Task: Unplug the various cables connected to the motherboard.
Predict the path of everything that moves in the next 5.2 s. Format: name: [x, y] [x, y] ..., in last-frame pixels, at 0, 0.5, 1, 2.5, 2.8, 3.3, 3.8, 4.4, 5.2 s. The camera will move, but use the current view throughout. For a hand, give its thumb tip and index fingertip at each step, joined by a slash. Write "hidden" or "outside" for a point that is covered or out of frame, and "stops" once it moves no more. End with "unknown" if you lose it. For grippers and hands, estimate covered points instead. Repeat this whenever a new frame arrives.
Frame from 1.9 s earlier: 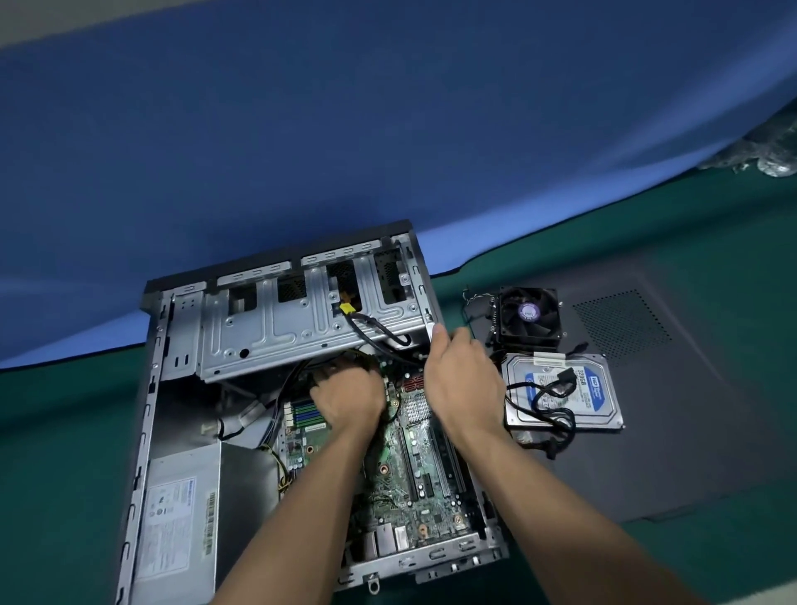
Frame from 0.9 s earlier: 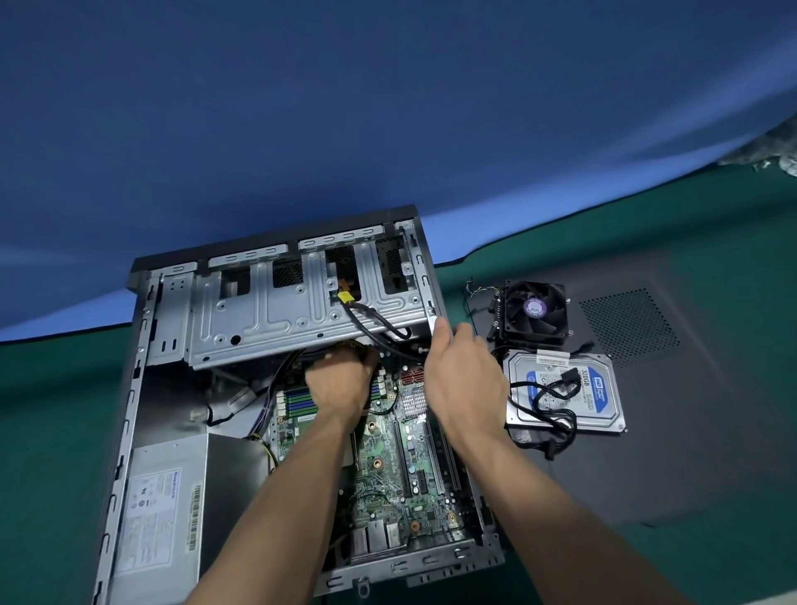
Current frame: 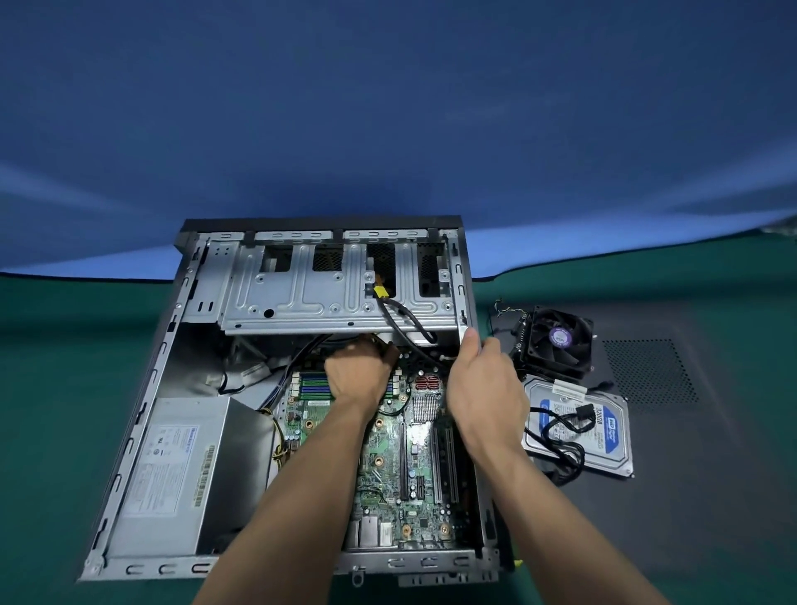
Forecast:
multicolored power cable bundle with white connector: [299, 357] [299, 357] [298, 359] [290, 364] [254, 353] [169, 346] [194, 303] [192, 343] [180, 317]
left hand: [396, 342]/[371, 372] [383, 345]/[370, 371] [394, 340]/[373, 371] [291, 355]/[312, 347] [231, 363]/[253, 352] [110, 279]/[120, 324] [182, 302]/[159, 325] [140, 304]/[149, 335] [247, 370]/[240, 387]
right hand: [475, 327]/[473, 345] [477, 327]/[476, 347] [474, 326]/[473, 347] [394, 372]/[394, 358] [281, 388]/[276, 368] [199, 375]/[222, 345] [191, 356]/[200, 370] [191, 351]/[195, 373] [297, 371]/[300, 380]

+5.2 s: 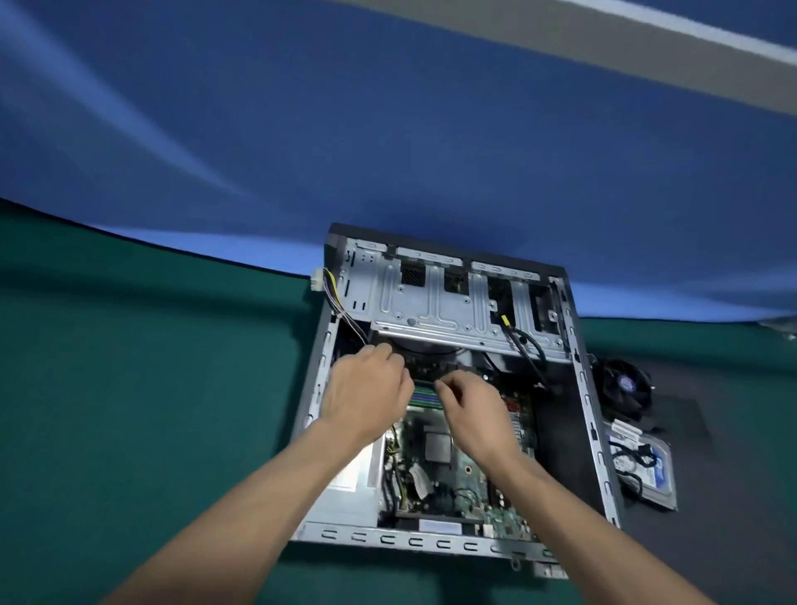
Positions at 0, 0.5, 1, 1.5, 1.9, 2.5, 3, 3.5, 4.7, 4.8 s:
black cable with white label: [454, 407] [454, 407] [454, 407] [454, 407] [454, 407] [454, 407] [454, 407] [451, 420] [471, 413] [473, 414]
black cables with yellow tag: [524, 343] [532, 344] [533, 344] [536, 349] [538, 348] [545, 354] [536, 354] stops
left hand: [401, 370]/[388, 384] [401, 379]/[391, 395] [396, 378]/[385, 395] [394, 377]/[386, 392] [395, 377]/[386, 394] [394, 378]/[384, 392] [395, 375]/[394, 382] [397, 380]/[397, 393] [420, 377]/[431, 390] [423, 372]/[431, 391]
right hand: [437, 378]/[432, 386] [523, 390]/[515, 385] [497, 373]/[504, 360] [492, 374]/[493, 374] [506, 380]/[502, 363] [517, 383]/[510, 370] [486, 387]/[484, 381] [523, 458]/[515, 461] [514, 433]/[517, 456] [518, 427]/[513, 445]

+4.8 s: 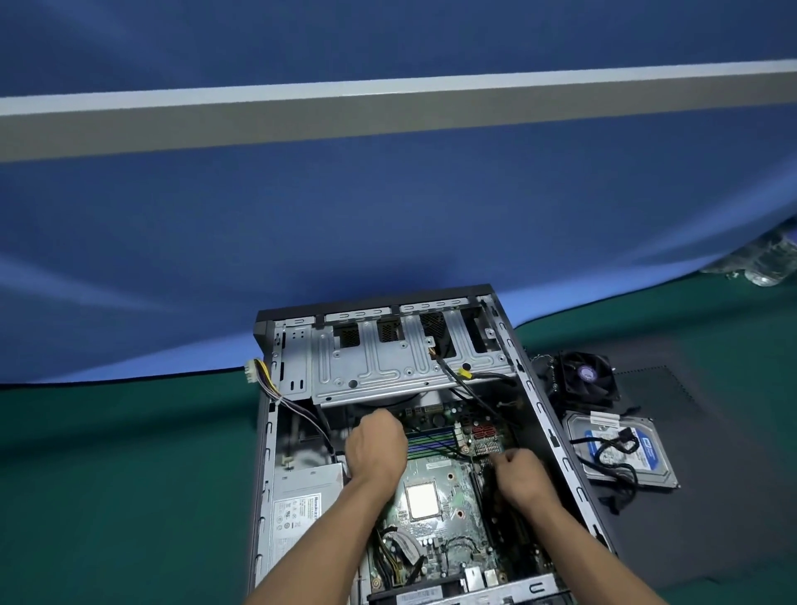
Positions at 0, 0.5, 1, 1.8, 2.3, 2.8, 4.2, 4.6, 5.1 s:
black cable with white label: [448, 453] [440, 476] [427, 449] [307, 378] [238, 356] [217, 377] [256, 388] stops
left hand: [381, 428]/[391, 446] [389, 457]/[391, 470] [405, 423]/[396, 443] [284, 368]/[275, 401] [283, 439]/[285, 449] [303, 472]/[293, 429] [374, 478]/[367, 446] [392, 483]/[374, 440] [377, 438]/[381, 439]
right hand: [494, 452]/[493, 473] [481, 444]/[474, 453] [450, 431]/[447, 444] [300, 407]/[295, 399] [230, 367]/[246, 372] [210, 361]/[207, 372] [452, 465]/[456, 418] [441, 460]/[452, 416] [465, 462]/[456, 452]

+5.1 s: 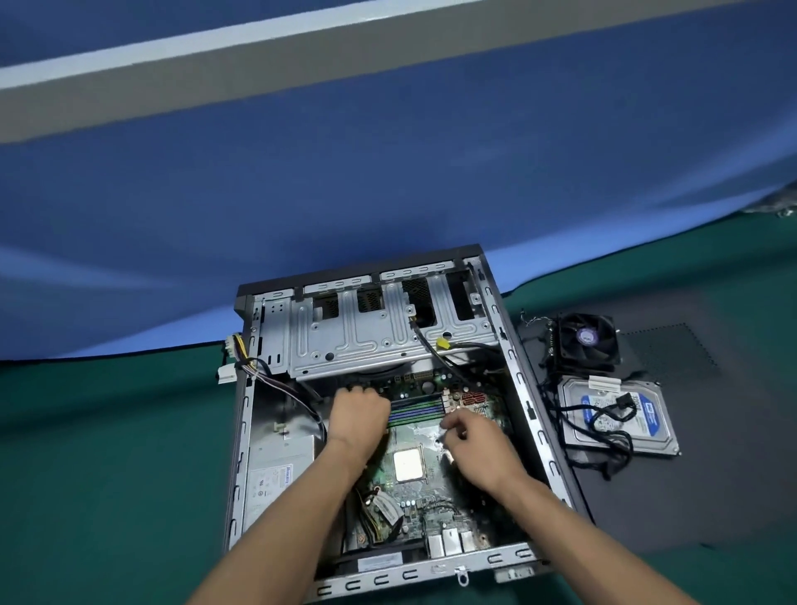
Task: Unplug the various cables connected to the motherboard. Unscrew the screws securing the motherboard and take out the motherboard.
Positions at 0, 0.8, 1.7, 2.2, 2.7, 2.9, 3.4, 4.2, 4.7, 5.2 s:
green RAM stick: [410, 400] [534, 410] [564, 517] [559, 514] hidden hidden hidden hidden hidden hidden
left hand: [360, 407]/[366, 406] [524, 358]/[534, 427] [549, 424]/[571, 445] [555, 416]/[575, 443] [459, 423]/[464, 432] [435, 462]/[440, 458] [465, 510]/[445, 514] [425, 480]/[424, 497] [382, 504]/[375, 515] [373, 520]/[371, 511]
right hand: [445, 431]/[438, 420] [534, 444]/[556, 426] [562, 479]/[560, 496] [563, 470]/[560, 482] [525, 434]/[534, 434] [494, 417]/[499, 412] [490, 434]/[513, 441] [439, 479]/[419, 461] [440, 477]/[455, 496] [441, 503]/[453, 510]

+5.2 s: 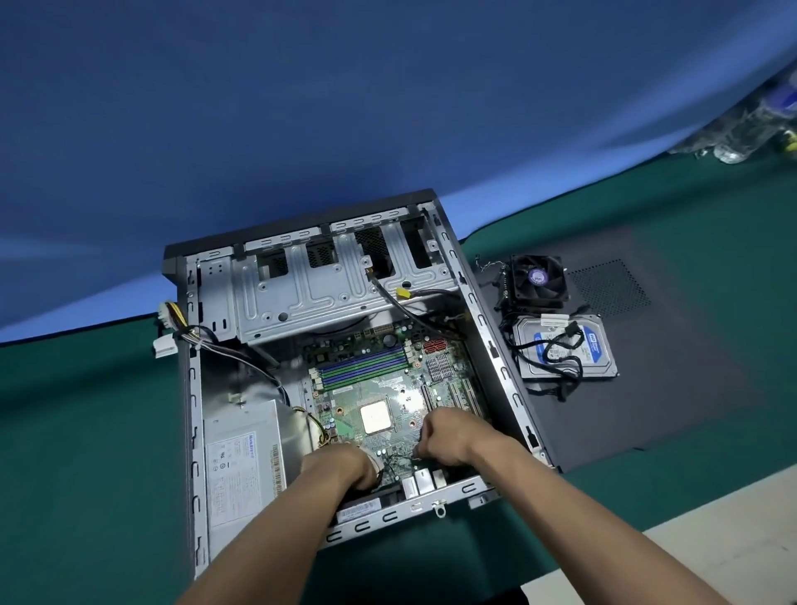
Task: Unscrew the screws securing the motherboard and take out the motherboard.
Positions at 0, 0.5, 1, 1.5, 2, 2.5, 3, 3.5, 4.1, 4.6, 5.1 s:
left hand: [346, 474]/[343, 466] [345, 485]/[350, 484] [340, 521]/[344, 509] [361, 494]/[355, 507] [370, 508]/[360, 518] [365, 507]/[354, 510] [366, 493]/[355, 496] [341, 494]/[342, 505] [351, 501]/[352, 507] [353, 513]/[358, 512] [353, 508]/[357, 511]
right hand: [412, 448]/[424, 452] [418, 440]/[426, 449] [415, 486]/[424, 491] [390, 475]/[404, 488] [413, 462]/[432, 491] [417, 480]/[444, 519] [412, 472]/[436, 504] [426, 451]/[442, 488] [422, 451]/[436, 486] stops

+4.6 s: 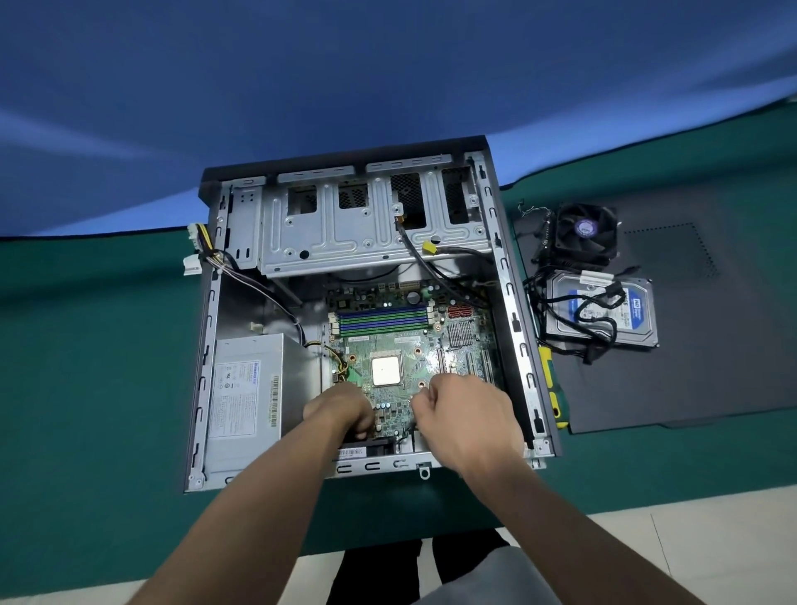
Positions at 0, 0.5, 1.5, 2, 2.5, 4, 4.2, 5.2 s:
yellow and green screwdriver: [550, 375] [550, 375] [550, 375] [550, 375] [556, 398] [471, 364] [473, 373] [497, 367]
left hand: [355, 430]/[358, 429] [355, 425]/[358, 428] [421, 383]/[414, 409] [472, 386]/[472, 416] [459, 383]/[460, 416] [410, 387]/[419, 397] [419, 402]/[433, 409] [428, 398]/[456, 404]
right hand: [422, 380]/[430, 410] [425, 379]/[435, 410] [458, 372]/[453, 385] [559, 378]/[574, 395] [541, 395]/[570, 415] [458, 338]/[486, 346] [463, 349]/[488, 353] [482, 344]/[518, 351]

